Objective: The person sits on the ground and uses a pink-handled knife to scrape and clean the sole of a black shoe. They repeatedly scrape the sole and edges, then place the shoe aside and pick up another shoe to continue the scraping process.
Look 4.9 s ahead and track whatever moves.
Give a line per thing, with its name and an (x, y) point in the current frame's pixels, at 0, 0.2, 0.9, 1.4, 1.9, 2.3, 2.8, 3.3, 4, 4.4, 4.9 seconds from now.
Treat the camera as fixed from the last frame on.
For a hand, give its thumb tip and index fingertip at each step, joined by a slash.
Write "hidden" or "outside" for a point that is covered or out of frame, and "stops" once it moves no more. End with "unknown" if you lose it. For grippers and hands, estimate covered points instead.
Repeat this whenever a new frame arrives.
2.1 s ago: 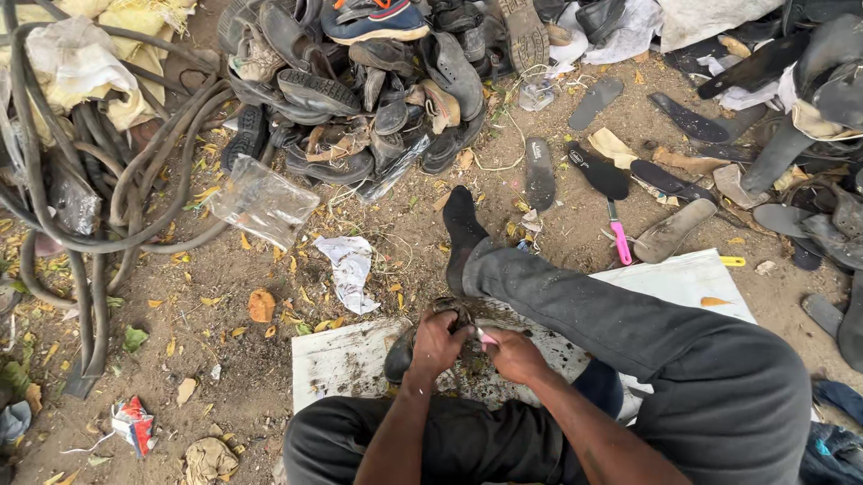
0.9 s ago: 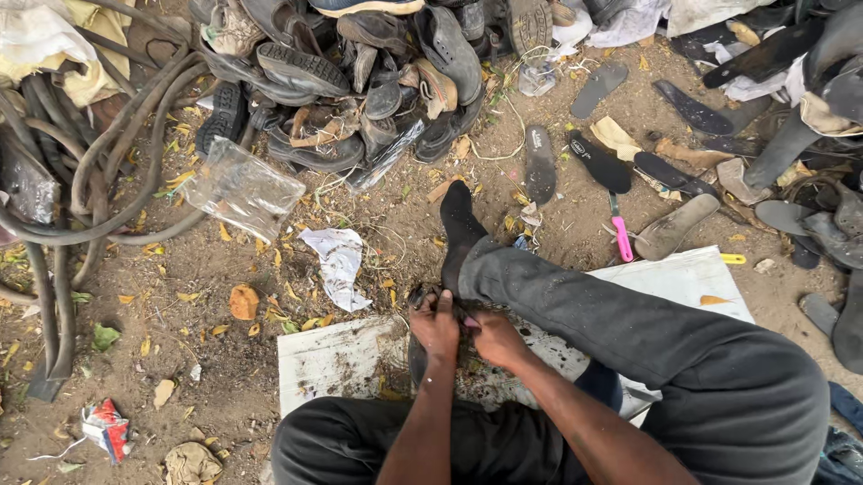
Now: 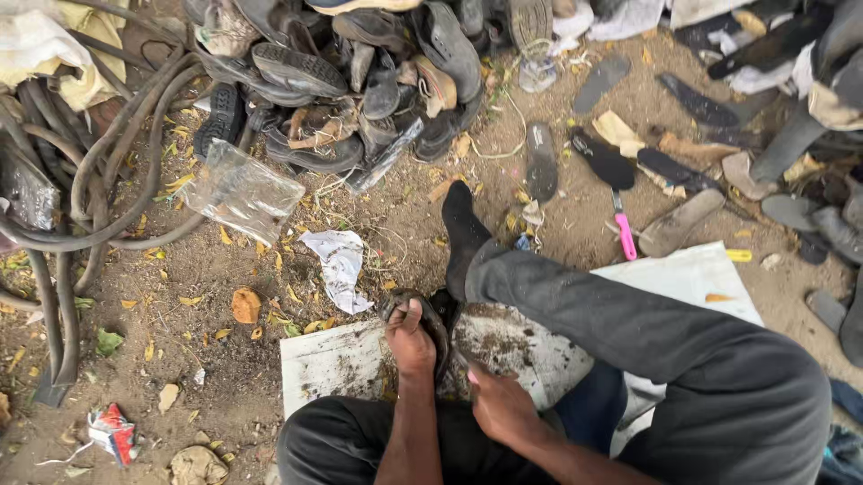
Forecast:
pink-handled knife: (471, 368) (463, 350) (458, 383) (490, 362) (503, 393) (513, 409) (509, 389) (510, 362) (495, 378) (506, 384) (488, 390)
worn black shoe: (426, 331) (428, 326) (424, 321) (438, 311) (454, 325) (469, 329) (476, 327) (478, 316) (473, 323) (458, 344) (454, 343)
left hand: (412, 297)/(410, 305) (411, 296)/(410, 303) (400, 294)/(402, 298) (471, 316)/(434, 302) (466, 314)/(446, 314) (470, 308)/(456, 319) (464, 307)/(457, 305) (457, 305)/(460, 299) (451, 316)/(458, 300) (426, 342)/(427, 341) (438, 320)/(421, 302)
right hand: (472, 373)/(465, 356) (472, 376)/(466, 367) (465, 409)/(467, 405) (496, 378)/(492, 371) (505, 399)/(503, 392) (510, 414)/(510, 400) (503, 403)/(506, 402) (507, 391)/(505, 385) (491, 383)/(492, 376) (503, 407)/(503, 384) (501, 413)/(498, 393)

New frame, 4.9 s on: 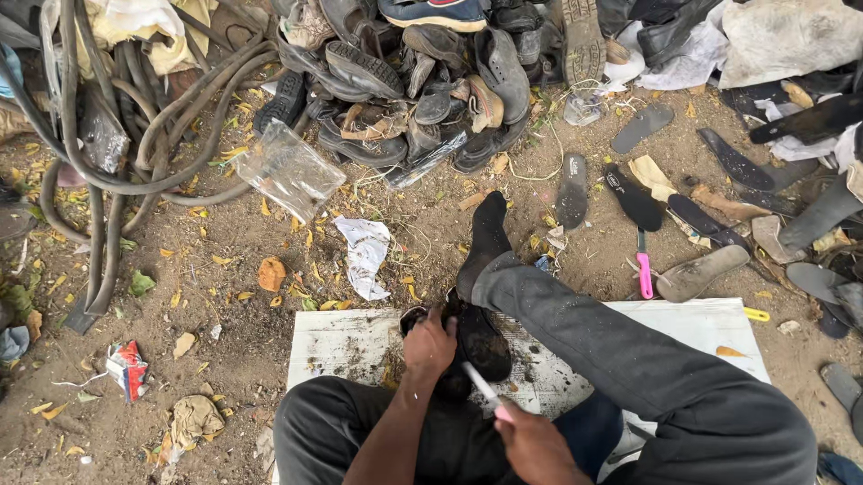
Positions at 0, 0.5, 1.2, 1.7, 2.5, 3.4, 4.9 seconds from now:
pink-handled knife: (488, 393) (482, 337) hidden hidden (506, 343) (508, 338) (452, 329)
worn black shoe: (461, 345) (455, 342) (442, 337) (451, 340) (426, 334) (446, 337) (363, 314)
left hand: (450, 320)/(436, 301) (458, 318)/(430, 296) (447, 319)/(438, 305) (448, 321)/(441, 312) (422, 315)/(409, 302) (470, 333)/(449, 295) (337, 284)/(335, 295)
right hand: (498, 417)/(497, 398) (482, 343)/(483, 332) (476, 346)/(473, 330) (489, 359)/(482, 333) (528, 379)/(526, 357) (519, 356)/(520, 344) (445, 348)/(461, 326)

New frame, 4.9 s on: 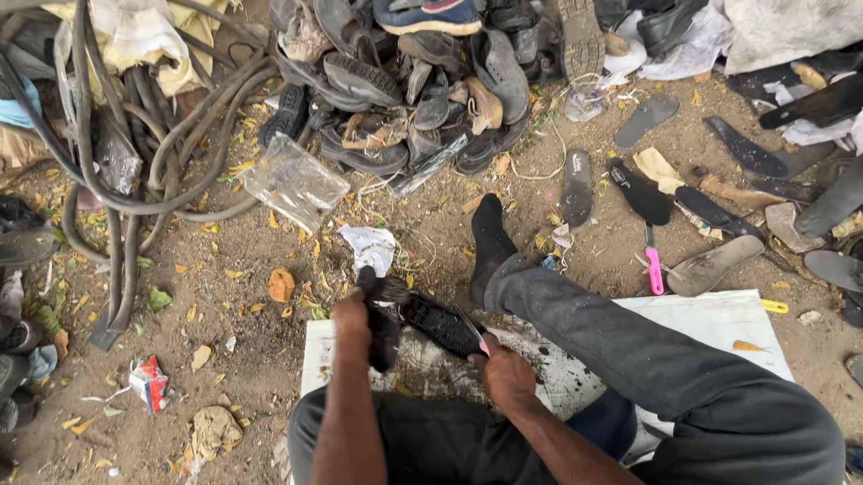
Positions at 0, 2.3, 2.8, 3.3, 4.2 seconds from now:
pink-handled knife: (479, 339) hidden (468, 365) (487, 371) (489, 355)
black shoe with strap: (426, 144) (420, 141) (442, 265) (446, 263) (437, 290)
dusty gray lace-up shoe: (365, 155) (365, 155) (380, 208) stops
left hand: (365, 294)/(364, 304) (410, 141)/(401, 123) (416, 318)/(423, 297) (434, 299)/(437, 283) (432, 333)/(433, 312)

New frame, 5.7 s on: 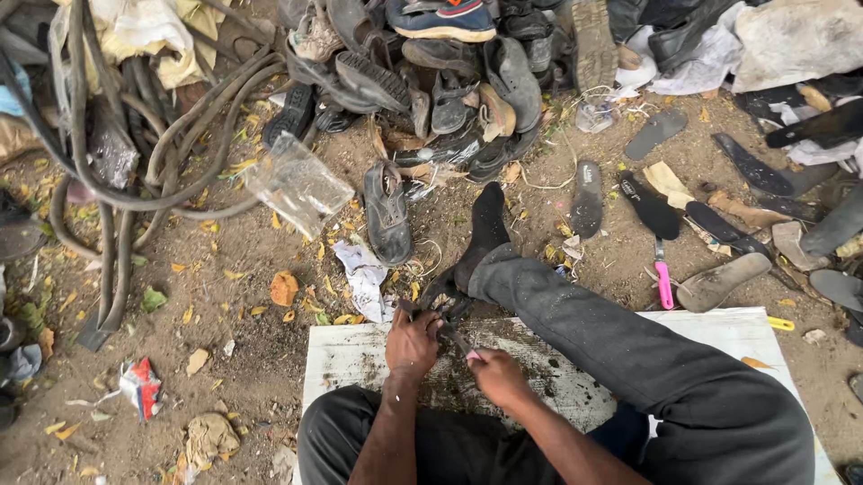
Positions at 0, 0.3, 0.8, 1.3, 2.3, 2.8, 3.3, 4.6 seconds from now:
pink-handled knife: (465, 349) (457, 351) (457, 360) (464, 380) (479, 360) (483, 383) (507, 428) (513, 394)
black shoe with strap: (434, 307) (430, 304) (430, 304) (441, 310) (461, 322) (469, 330) (489, 335) (458, 329)
left hand: (437, 320)/(435, 316) (436, 320)/(433, 317) (444, 326)/(440, 319) (448, 336)/(441, 304) (467, 354)/(453, 335) (480, 358)/(465, 335) (501, 353)/(489, 324) (497, 358)/(493, 356)
right hand: (467, 349)/(463, 354) (460, 356)/(461, 373) (460, 366)/(456, 370) (469, 395)/(473, 406) (481, 372)/(479, 374) (492, 400)/(493, 403) (506, 428)/(507, 423) (510, 395)/(504, 403)

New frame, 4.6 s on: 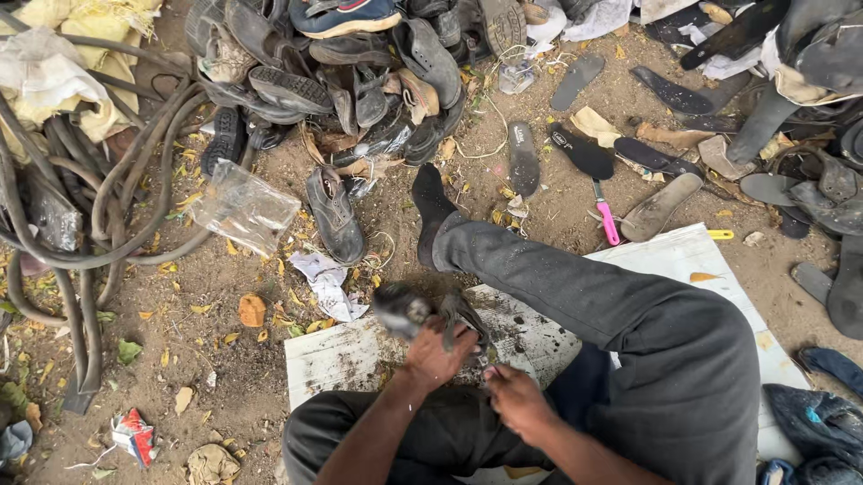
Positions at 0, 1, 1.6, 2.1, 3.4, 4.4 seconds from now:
pink-handled knife: (487, 366) (482, 354) (467, 357) (470, 335) (458, 343) (453, 370)
black shoe with strap: (425, 317) (401, 337) (410, 330) (411, 351) (408, 344) (410, 333)
left hand: (468, 336)/(464, 335) (452, 309)/(442, 304) (435, 305)/(432, 314) (435, 299)/(428, 307) (437, 311)/(433, 309) (419, 309)/(420, 309)
right hand: (484, 368)/(481, 377) (478, 351)/(482, 347) (463, 361)/(464, 359) (472, 343)/(475, 347) (460, 357)/(460, 356) (462, 386)/(457, 377)

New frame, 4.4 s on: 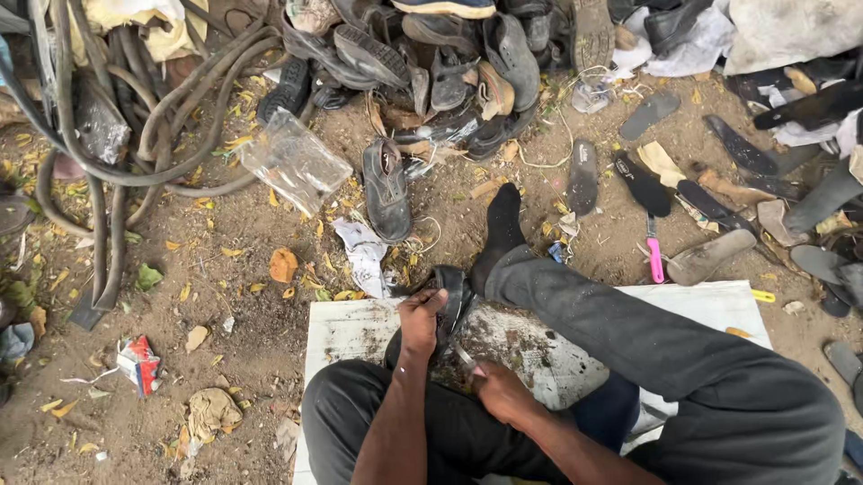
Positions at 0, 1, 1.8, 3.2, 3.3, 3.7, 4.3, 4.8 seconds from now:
pink-handled knife: (469, 361) (490, 331) (473, 321) (477, 385) (481, 384) (478, 284) (495, 369) (464, 381)
black shoe with strap: (434, 317) (454, 284) (452, 283) (455, 297) (453, 296) (447, 298) (455, 293) (443, 285)
left hand: (448, 295)/(447, 295) (469, 314)/(447, 281) (457, 317)/(445, 299) (443, 309)/(432, 301) (441, 309)/(431, 304) (441, 297)/(417, 296) (457, 299)/(437, 274) (438, 297)/(429, 293)
right hand: (476, 378)/(472, 369) (495, 343)/(492, 340) (478, 340)/(480, 345) (473, 407)/(472, 411) (478, 410)/(477, 412) (485, 316)/(483, 305) (507, 367)/(496, 363) (458, 396)/(453, 402)

